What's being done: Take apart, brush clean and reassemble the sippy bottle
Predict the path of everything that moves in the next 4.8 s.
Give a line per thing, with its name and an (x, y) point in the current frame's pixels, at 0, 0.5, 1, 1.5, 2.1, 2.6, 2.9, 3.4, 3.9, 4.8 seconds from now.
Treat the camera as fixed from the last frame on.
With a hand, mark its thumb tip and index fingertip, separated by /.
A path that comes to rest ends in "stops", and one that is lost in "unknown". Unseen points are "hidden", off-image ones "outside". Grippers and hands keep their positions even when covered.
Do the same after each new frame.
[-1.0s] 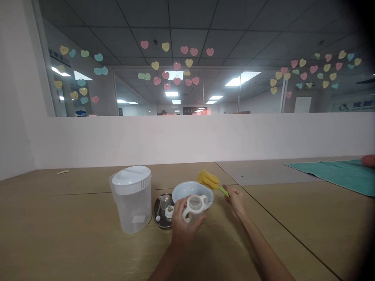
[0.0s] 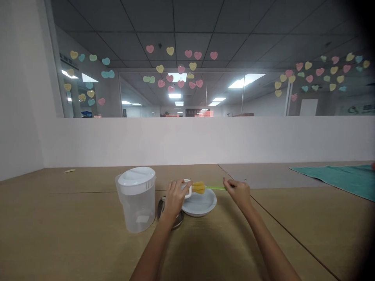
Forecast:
clear sippy bottle with white handles: (183, 189) (185, 200) (212, 227) (208, 224) stops
yellow sponge brush with green handle: (206, 187) (221, 199) (215, 210) hidden hidden hidden (215, 210) (215, 210) hidden hidden
thin wire straw brush: (200, 203) (200, 203) (200, 203) (200, 203) (205, 197) (205, 197) (198, 192) (195, 188) stops
clear straw with white weight ball: (163, 207) (163, 207) (163, 207) (163, 207) (165, 202) (168, 199) (175, 187) (190, 200) (192, 201) (189, 200)
left hand: (182, 189)/(192, 181) (193, 205)/(177, 189) (216, 241)/(213, 212) (190, 209)/(189, 196) (173, 205)/(169, 207) (173, 199)/(169, 202) (178, 190)/(177, 189) (186, 194)/(190, 192) (192, 199)/(195, 199) (191, 198)/(193, 198)
right hand: (225, 179)/(227, 190) (226, 197)/(226, 205) (217, 200)/(217, 207) (210, 199)/(211, 202) (212, 195)/(212, 196) (212, 195)/(212, 195) (204, 188)/(203, 187) (195, 176)/(196, 186) (192, 171)/(198, 187) (192, 172)/(196, 187)

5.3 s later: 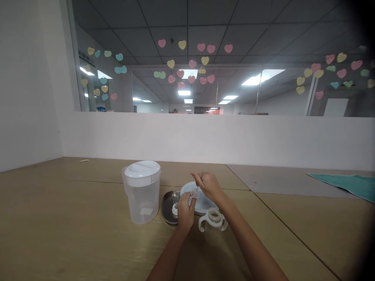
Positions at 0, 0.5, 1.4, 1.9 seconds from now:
thin wire straw brush: (197, 187) (192, 182) (187, 190) (190, 190)
right hand: (192, 173)/(197, 187) (186, 182)/(193, 194) (185, 184)/(190, 191) (191, 185)/(196, 191)

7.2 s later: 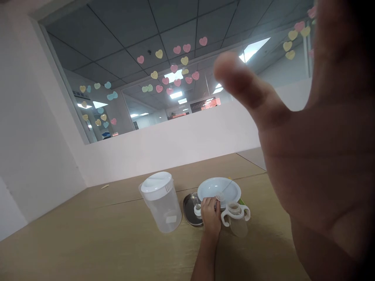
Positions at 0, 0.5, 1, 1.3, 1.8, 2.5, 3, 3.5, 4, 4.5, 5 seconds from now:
thin wire straw brush: hidden (225, 189) (225, 192) (222, 194) (218, 197) stops
clear straw with white weight ball: hidden (218, 199) (219, 201) (215, 202) (224, 191) (228, 179) (230, 191) (229, 185) (226, 191) (226, 196) (230, 184)

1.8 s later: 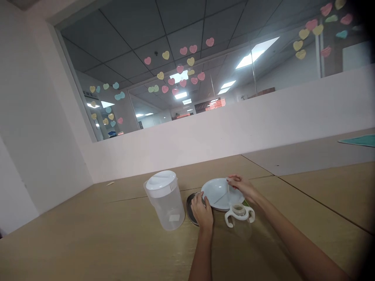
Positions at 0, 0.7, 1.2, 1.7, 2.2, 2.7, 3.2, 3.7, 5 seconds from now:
clear straw with white weight ball: (229, 191) (232, 179) (235, 191) (234, 185) (231, 191) (230, 196) (235, 184) (233, 194) (238, 212)
white screw collar with spout: (202, 210) (202, 210) (202, 210) (202, 210) (202, 210) (202, 210) (202, 210) (202, 210) (199, 199)
left hand: (204, 197)/(204, 192) (233, 214)/(228, 199) (240, 215)/(231, 204) (240, 214)/(232, 204) (240, 215)/(232, 204) (241, 215)/(233, 204) (241, 214)/(233, 204) (231, 210)/(226, 201) (196, 200)/(198, 196)
right hand: (228, 182)/(228, 178) (235, 170)/(237, 165) (232, 177)/(232, 171) (236, 173)/(236, 168) (230, 188)/(226, 185) (234, 195)/(228, 194) (235, 172)/(238, 167) (233, 192)/(234, 185) (231, 192)/(226, 187)

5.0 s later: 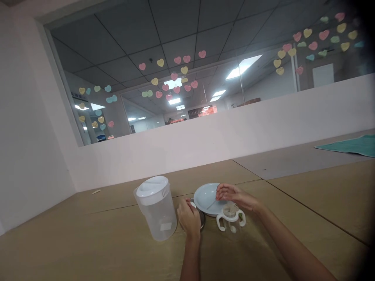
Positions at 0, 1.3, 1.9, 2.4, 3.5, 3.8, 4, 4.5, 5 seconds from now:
white screw collar with spout: (192, 205) (215, 195) (219, 192) (219, 185) (228, 208) stops
left hand: (189, 206)/(191, 202) (207, 204)/(212, 204) (209, 204)/(213, 205) (215, 209)/(213, 198) (233, 219)/(224, 201) (234, 219)/(223, 200) (233, 220)/(222, 199) (229, 221)/(223, 205) (233, 219)/(225, 203)
right hand: (223, 197)/(218, 192) (213, 201)/(210, 191) (217, 197)/(214, 191) (217, 184)/(213, 177) (228, 208)/(225, 200) (230, 207)/(224, 197) (231, 207)/(228, 198) (229, 225)/(224, 220) (232, 216)/(228, 214)

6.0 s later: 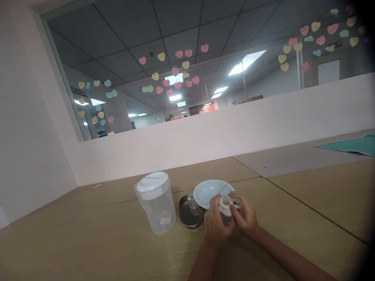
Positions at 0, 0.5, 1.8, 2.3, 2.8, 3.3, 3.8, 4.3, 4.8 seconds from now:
clear dome cap: (193, 203) (193, 203) (192, 203) (192, 204) (214, 202) (225, 200) stops
left hand: (233, 216)/(221, 195) (232, 218)/(222, 195) (195, 209)/(189, 198) (195, 208)/(190, 202) (216, 205)/(209, 195) (224, 210)/(219, 198) (229, 213)/(226, 198) (229, 214)/(226, 198) (224, 211)/(224, 197)
right hand: (232, 206)/(230, 199) (222, 204)/(221, 198) (223, 206)/(224, 204) (223, 206)/(224, 204) (223, 205)/(224, 205) (223, 207)/(222, 192) (224, 207)/(225, 187) stops

